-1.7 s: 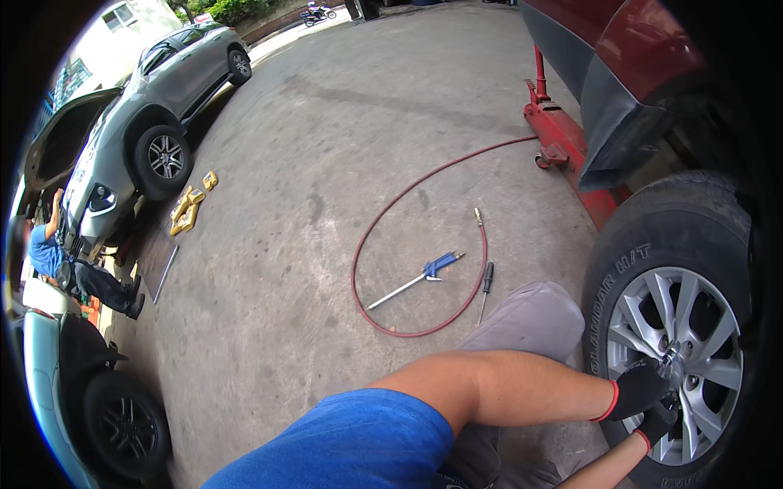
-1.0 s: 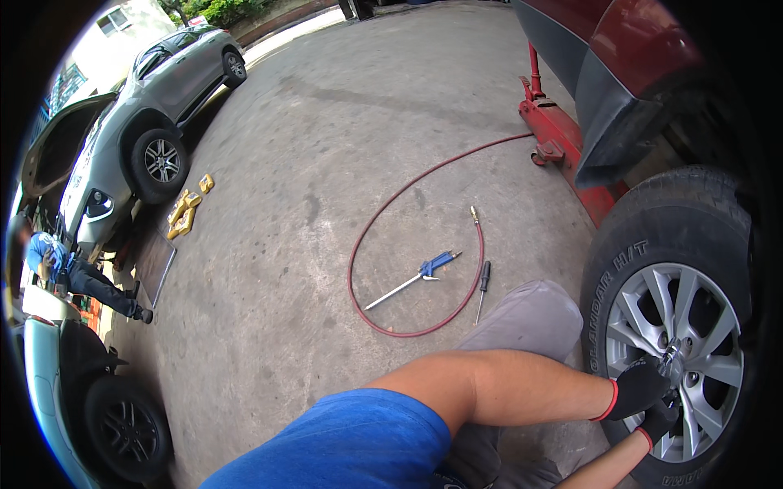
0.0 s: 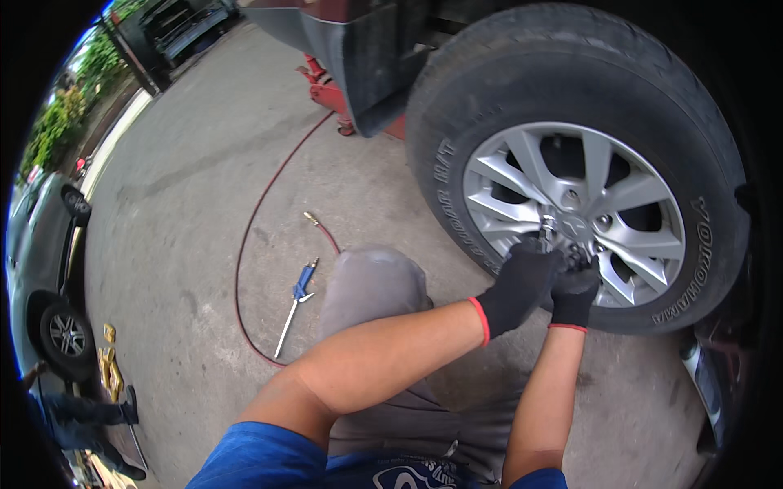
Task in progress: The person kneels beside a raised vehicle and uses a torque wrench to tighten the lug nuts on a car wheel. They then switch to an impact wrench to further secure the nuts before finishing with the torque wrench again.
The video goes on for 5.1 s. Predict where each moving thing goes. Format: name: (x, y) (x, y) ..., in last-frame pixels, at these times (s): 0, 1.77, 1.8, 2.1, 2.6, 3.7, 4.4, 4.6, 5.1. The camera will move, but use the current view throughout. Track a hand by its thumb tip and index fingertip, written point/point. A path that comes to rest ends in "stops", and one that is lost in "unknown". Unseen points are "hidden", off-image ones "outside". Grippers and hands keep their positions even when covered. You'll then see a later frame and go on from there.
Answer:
chrome socket with extension: (547, 231) (486, 244) (487, 245) (497, 244) (500, 250) (508, 231) (499, 244) (488, 247) (483, 244)
chrome lug nut: hidden (563, 224) (562, 222) (567, 214) hidden hidden hidden hidden (571, 201)
left hand: (558, 256)/(561, 261) (477, 268)/(464, 256) (476, 270)/(463, 258) (486, 268)/(472, 253) (482, 273)/(474, 271) (482, 269)/(481, 264) (474, 270)/(469, 268) (473, 272)/(461, 264) (470, 268)/(460, 249)
right hand: (591, 249)/(577, 250) (569, 230)/(558, 223) (567, 227)/(556, 220) (566, 214)/(560, 214) (569, 198)/(567, 198) (578, 192)/(571, 189) (578, 197)/(570, 197) (568, 198)/(563, 198) (569, 208)/(551, 205)

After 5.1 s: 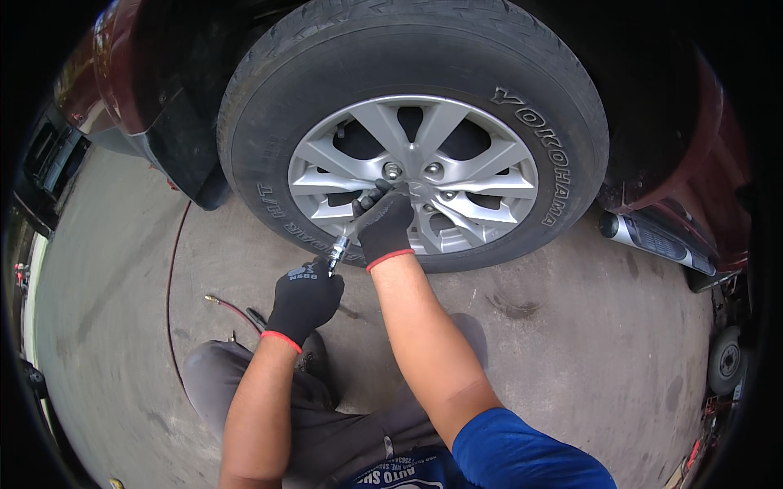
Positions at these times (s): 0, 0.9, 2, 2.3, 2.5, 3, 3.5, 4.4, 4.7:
chrome socket with extension: (338, 252) (296, 253) (338, 249) (341, 252) (336, 248) (331, 253) (339, 254) (346, 245) (369, 279)
left hand: (335, 278)/(321, 267) (304, 274)/(296, 272) (340, 267)/(331, 262) (341, 270)/(333, 266) (337, 268)/(331, 266) (332, 271)/(326, 270) (338, 273)/(332, 269) (339, 262)/(346, 267) (374, 310)/(377, 321)
right hand: (403, 177)/(383, 184) (445, 318)/(450, 313) (410, 209)/(405, 209) (403, 211)/(397, 212) (404, 211)/(396, 216) (411, 216)/(396, 219) (413, 214)/(398, 215) (378, 228)/(358, 246) (368, 280)/(360, 291)

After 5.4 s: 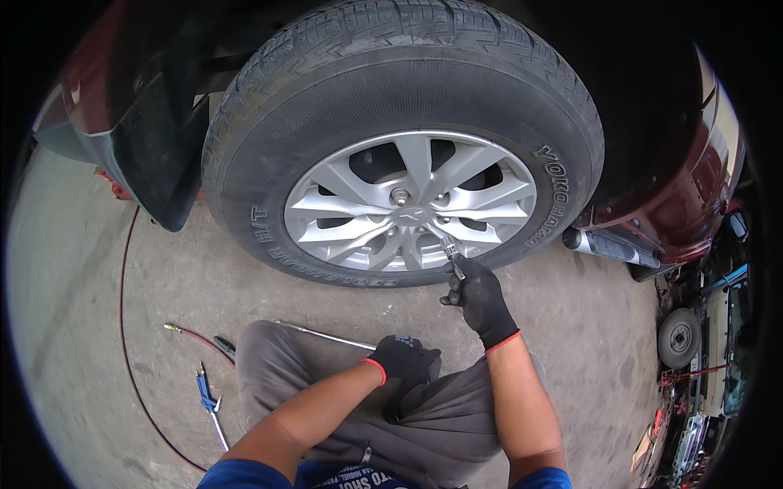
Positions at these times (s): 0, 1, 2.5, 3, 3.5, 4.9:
chrome socket with extension: (450, 251) (380, 240) (384, 249) stops
long chrome torque wrench: (345, 341) (361, 392) stops
left hand: (429, 361)/(411, 356) (393, 244)/(385, 253) (381, 253)/(392, 264) (378, 252)/(390, 265) (381, 257)/(394, 268) (382, 250)/(394, 262)
right hand: (459, 258)/(449, 271) (406, 321)/(420, 297) (406, 330)/(420, 304) (404, 331)/(416, 305) (402, 335)/(413, 308) (399, 340)/(409, 309)

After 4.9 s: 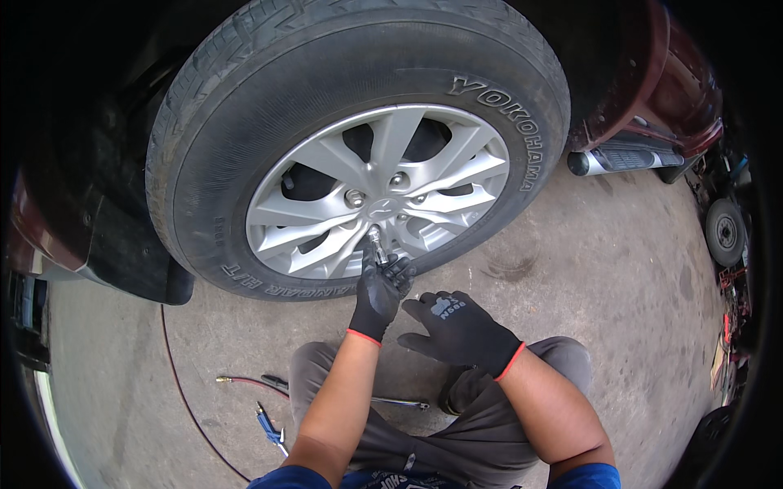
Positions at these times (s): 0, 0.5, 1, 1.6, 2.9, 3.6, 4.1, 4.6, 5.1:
chrome socket with extension: (377, 244) (376, 241) (377, 243) (377, 245) (427, 238) (426, 211) (428, 210) (428, 221) (428, 221)
left hand: (375, 250)/(394, 256) (372, 250)/(393, 254) (369, 255)/(392, 258) (373, 247)/(389, 250) (439, 253)/(440, 248) outside (304, 1)/outside (298, 1)/(252, 5) outside/(255, 5)
right hand: (406, 341)/(410, 305) (410, 339)/(414, 305) (408, 341)/(412, 305) (407, 343)/(411, 307) (428, 270)/(425, 271) (434, 215)/(421, 220) (438, 204)/(420, 220) (425, 322)/(438, 292) unknown

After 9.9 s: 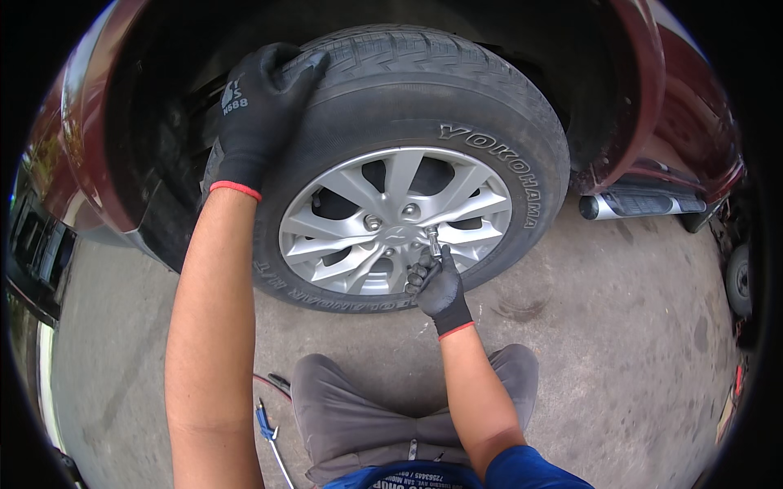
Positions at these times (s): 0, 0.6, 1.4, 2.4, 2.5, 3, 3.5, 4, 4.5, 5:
chrome socket with extension: (434, 242) (432, 240) (434, 240) (386, 257) (369, 243) (360, 230) (364, 237) (374, 245) (375, 237) (376, 237)
left hand: (325, 68)/(294, 57) (326, 68)/(294, 56) (325, 66)/(293, 56) (326, 66)/(294, 55) (326, 67)/(295, 54) (322, 61)/(294, 60) (320, 58)/(295, 60) (315, 175)/(289, 149) (357, 246)/(380, 249) (359, 241)/(378, 252)
right hand: (444, 244)/(423, 262) (446, 244)/(427, 259) (451, 243)/(426, 260) (387, 270)/(399, 279) (373, 261)/(389, 266) (380, 236)/(378, 258) (377, 233)/(366, 256) (423, 327)/(428, 342) (425, 327)/(428, 339) (439, 320)/(439, 333)

